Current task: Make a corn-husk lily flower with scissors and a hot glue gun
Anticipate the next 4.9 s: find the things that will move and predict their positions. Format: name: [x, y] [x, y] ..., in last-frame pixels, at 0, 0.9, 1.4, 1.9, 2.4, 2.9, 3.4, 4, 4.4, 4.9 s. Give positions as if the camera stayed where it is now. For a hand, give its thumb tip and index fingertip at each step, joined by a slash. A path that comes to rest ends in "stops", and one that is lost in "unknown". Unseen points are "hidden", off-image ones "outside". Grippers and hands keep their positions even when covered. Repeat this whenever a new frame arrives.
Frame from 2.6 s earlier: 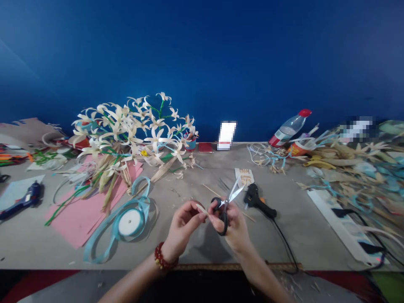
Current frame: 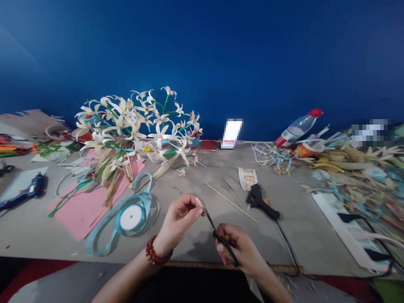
black-handled scissors: [217, 233] [218, 233] [219, 233] [218, 233] [218, 233] [218, 234] [219, 235] [231, 208] [225, 204] [239, 206]
small corn-husk petal: [200, 204] [203, 206] [204, 207] [203, 207] [204, 207] [204, 208] [204, 210] [211, 221] [211, 224] [208, 213]
left hand: [204, 207]/[201, 212] [205, 211]/[203, 217] [206, 212]/[204, 218] [206, 213]/[203, 219] [206, 213]/[204, 219] [205, 213]/[204, 219] [206, 214]/[204, 220] [208, 226]/[208, 230] [206, 229]/[208, 233] [204, 214]/[206, 213]
right hand: [216, 243]/[223, 246] [216, 243]/[223, 243] [218, 244]/[223, 245] [218, 244]/[222, 245] [216, 245]/[222, 245] [217, 244]/[221, 245] [219, 244]/[223, 245] [214, 224]/[218, 214] [211, 221]/[214, 210] [216, 216]/[222, 208]

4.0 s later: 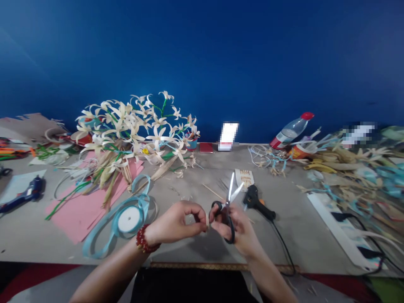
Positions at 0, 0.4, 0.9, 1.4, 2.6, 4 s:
black-handled scissors: [227, 207] [222, 204] [234, 206] [227, 206] [219, 233] [219, 232]
small corn-husk petal: [208, 221] [207, 224] [205, 212] [203, 211] [201, 208] [201, 209]
left hand: [204, 225]/[205, 229] [203, 229]/[204, 232] [201, 214]/[203, 213] [204, 211]/[204, 216] [204, 212]/[201, 219] [203, 212]/[200, 218]
right hand: [210, 223]/[214, 214] [208, 221]/[211, 210] [213, 215]/[219, 208] [210, 218]/[215, 212] [212, 246]/[224, 239] [211, 245]/[226, 239]

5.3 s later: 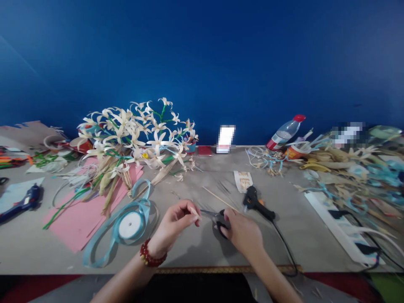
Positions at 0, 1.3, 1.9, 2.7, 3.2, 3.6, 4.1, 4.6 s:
black-handled scissors: [218, 218] [215, 225] stops
small corn-husk petal: [196, 221] [202, 215] [202, 216] [207, 215] [208, 215] [209, 214] stops
left hand: [198, 215]/[196, 217] [199, 219]/[200, 211] [196, 217]/[199, 220] [193, 212]/[197, 214] [202, 215]/[206, 222] [206, 218]/[209, 221] [203, 215]/[207, 217] [200, 212]/[205, 215]
right hand: [224, 225]/[227, 221] [209, 218]/[205, 219] [207, 220]/[205, 224] [216, 217]/[213, 220] [215, 218]/[212, 222] [217, 216]/[214, 219] [220, 214]/[217, 218] [222, 215]/[220, 218]

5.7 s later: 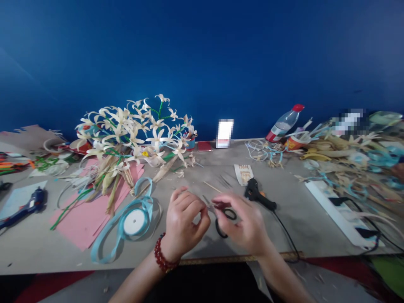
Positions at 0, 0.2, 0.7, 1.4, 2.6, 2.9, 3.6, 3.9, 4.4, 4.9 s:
small corn-husk petal: [209, 208] [208, 206] [206, 205] [207, 204] [203, 207] [209, 210] [217, 211] [212, 211] stops
left hand: [203, 209]/[206, 215] [203, 208]/[206, 215] [202, 207]/[205, 214] [200, 207]/[202, 214] [196, 205]/[199, 215] [207, 216]/[208, 204] [195, 208]/[194, 214] [207, 211]/[206, 214] [208, 210]/[208, 212] [205, 208]/[206, 212]
right hand: [219, 206]/[215, 202] [213, 205]/[211, 209] [211, 206]/[209, 210] [217, 201]/[215, 205] [211, 210]/[207, 211] [212, 208]/[211, 211] [218, 205]/[219, 213] [214, 206]/[217, 213] stops

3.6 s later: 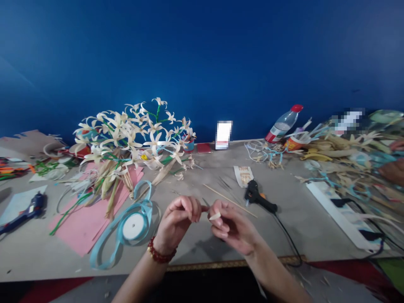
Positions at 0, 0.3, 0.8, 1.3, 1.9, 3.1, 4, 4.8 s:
small corn-husk petal: [215, 216] [210, 216] [212, 218] [210, 217] [210, 217] [209, 229] [186, 179] [174, 180]
left hand: [193, 212]/[192, 219] [205, 216]/[205, 218] [206, 215]/[206, 216] [203, 213]/[204, 216] [204, 215]/[203, 217] [201, 225]/[199, 229] [189, 214]/[189, 219] [210, 260]/[207, 263]
right hand: [216, 209]/[218, 217] [213, 210]/[216, 217] [213, 210]/[216, 218] [213, 210]/[215, 218] [214, 210]/[215, 217] [216, 218]/[222, 222] [189, 179]/[188, 182] [196, 252]/[188, 231]

